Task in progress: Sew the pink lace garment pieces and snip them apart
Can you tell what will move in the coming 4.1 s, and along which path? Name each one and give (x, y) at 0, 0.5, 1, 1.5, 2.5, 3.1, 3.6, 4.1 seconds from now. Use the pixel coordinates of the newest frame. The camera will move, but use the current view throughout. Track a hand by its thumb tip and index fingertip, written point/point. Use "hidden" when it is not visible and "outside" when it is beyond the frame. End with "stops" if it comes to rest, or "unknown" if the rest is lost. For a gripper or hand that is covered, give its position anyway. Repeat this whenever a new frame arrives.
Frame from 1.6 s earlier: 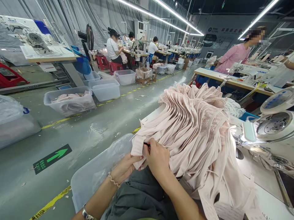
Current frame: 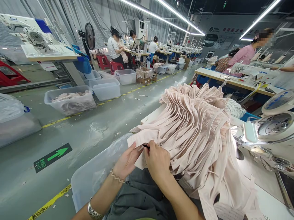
orange-handled thread snips: (147, 147) (151, 154) (148, 146) (151, 151) (150, 150) (149, 148) (152, 148) (148, 146)
left hand: (141, 144)/(148, 141) (134, 138)/(138, 134) (142, 147)/(147, 142) (135, 139)/(139, 132) (138, 140)/(141, 134) (135, 139)/(142, 135) (142, 144)/(140, 135) (140, 142)/(140, 134)
right hand: (147, 148)/(148, 147) (150, 153)/(152, 152) (148, 147)/(149, 148) (150, 150)/(151, 150) (149, 149)/(150, 149) stops

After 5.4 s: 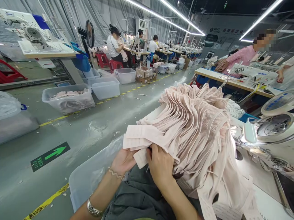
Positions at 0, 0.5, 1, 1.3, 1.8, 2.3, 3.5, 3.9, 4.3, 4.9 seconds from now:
orange-handled thread snips: (150, 149) (149, 147) (155, 148) (152, 150) (151, 149) (152, 150) (155, 157) (154, 152) (156, 160) (155, 155)
left hand: (137, 140)/(143, 133) (143, 134)/(144, 132) (142, 120)/(142, 117) (139, 138)/(142, 131) (141, 151)/(144, 149) (144, 149)/(144, 144) (138, 142)/(143, 135) (145, 154)/(149, 146) (139, 143)/(143, 140) (151, 165)/(153, 155)
right hand: (151, 149)/(151, 147) (147, 146)/(148, 145) (152, 147)/(153, 145) (150, 150)/(151, 149) (150, 149)/(151, 149) (150, 150)/(152, 149) (153, 155)/(154, 154) (154, 152)/(154, 154) (154, 158)/(155, 156) (156, 153)/(156, 155)

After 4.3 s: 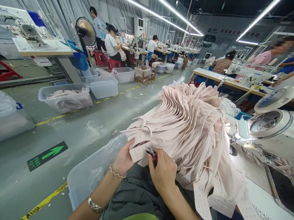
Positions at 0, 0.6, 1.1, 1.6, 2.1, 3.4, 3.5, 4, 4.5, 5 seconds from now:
orange-handled thread snips: (153, 155) (153, 151) (153, 155) (154, 153) (156, 157) (158, 155) (158, 155) (162, 166) (161, 160) (163, 165)
left hand: (138, 140)/(142, 137) (149, 160)/(151, 151) (140, 144)/(145, 139) (152, 164)/(153, 152) (141, 148)/(146, 139) (148, 154)/(152, 149) (154, 168)/(157, 161) (147, 147)/(152, 141) (153, 162)/(156, 153) (143, 144)/(147, 140)
right hand: (151, 153)/(153, 151) (154, 149)/(154, 151) (153, 154)/(153, 155) (154, 151)/(154, 152) (156, 155)/(157, 156) (158, 154)/(158, 156) (158, 153)/(158, 155) (159, 165)/(161, 163) (160, 157)/(160, 160) (160, 163)/(161, 161)

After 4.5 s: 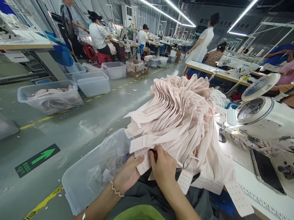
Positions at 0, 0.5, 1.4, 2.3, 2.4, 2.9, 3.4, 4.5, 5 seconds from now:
orange-handled thread snips: (154, 153) (156, 157) (155, 157) (156, 153) (157, 157) (156, 156) (156, 155) (149, 149) (150, 150)
left hand: (146, 155)/(149, 147) (136, 139)/(140, 135) (141, 141)/(142, 136) (144, 147)/(144, 139) (141, 143)/(142, 137) (145, 151)/(148, 146) (136, 137)/(139, 130) unknown
right hand: (154, 149)/(154, 153) (153, 156)/(154, 154) (151, 154)/(153, 151) (154, 151)/(155, 152) (155, 155)/(156, 154) (157, 152)/(156, 155) (154, 153)/(155, 152) (149, 151)/(150, 148) (143, 152)/(150, 147)

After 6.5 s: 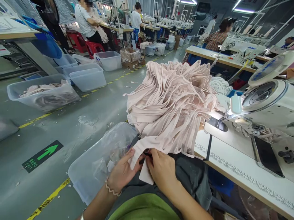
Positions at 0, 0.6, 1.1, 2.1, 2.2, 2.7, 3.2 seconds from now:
bundle of pink lace garment pieces: (170, 107) (168, 108) (170, 108) (167, 105) (167, 105) (168, 104) (168, 101)
orange-handled thread snips: (148, 155) (159, 163) (153, 157) (173, 170) (177, 171) (175, 177) (175, 178)
left hand: (137, 150)/(140, 146) (136, 147)/(139, 140) (139, 154)/(143, 145) (166, 154)/(163, 147) (167, 154)/(163, 148) (164, 161)/(163, 156) (163, 163)/(165, 159)
right hand: (150, 155)/(150, 155) (155, 163)/(156, 158) (153, 155)/(153, 157) (169, 166)/(170, 163) (174, 167)/(175, 164) (174, 175)/(174, 173) (174, 176)/(174, 175)

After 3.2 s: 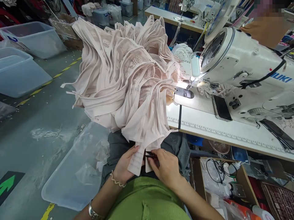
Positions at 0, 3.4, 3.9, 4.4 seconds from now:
bundle of pink lace garment pieces: (128, 81) hidden (127, 151) (119, 161)
orange-handled thread snips: (153, 156) (224, 125) stops
red fabric tie strip: hidden hidden (116, 157) (120, 171)

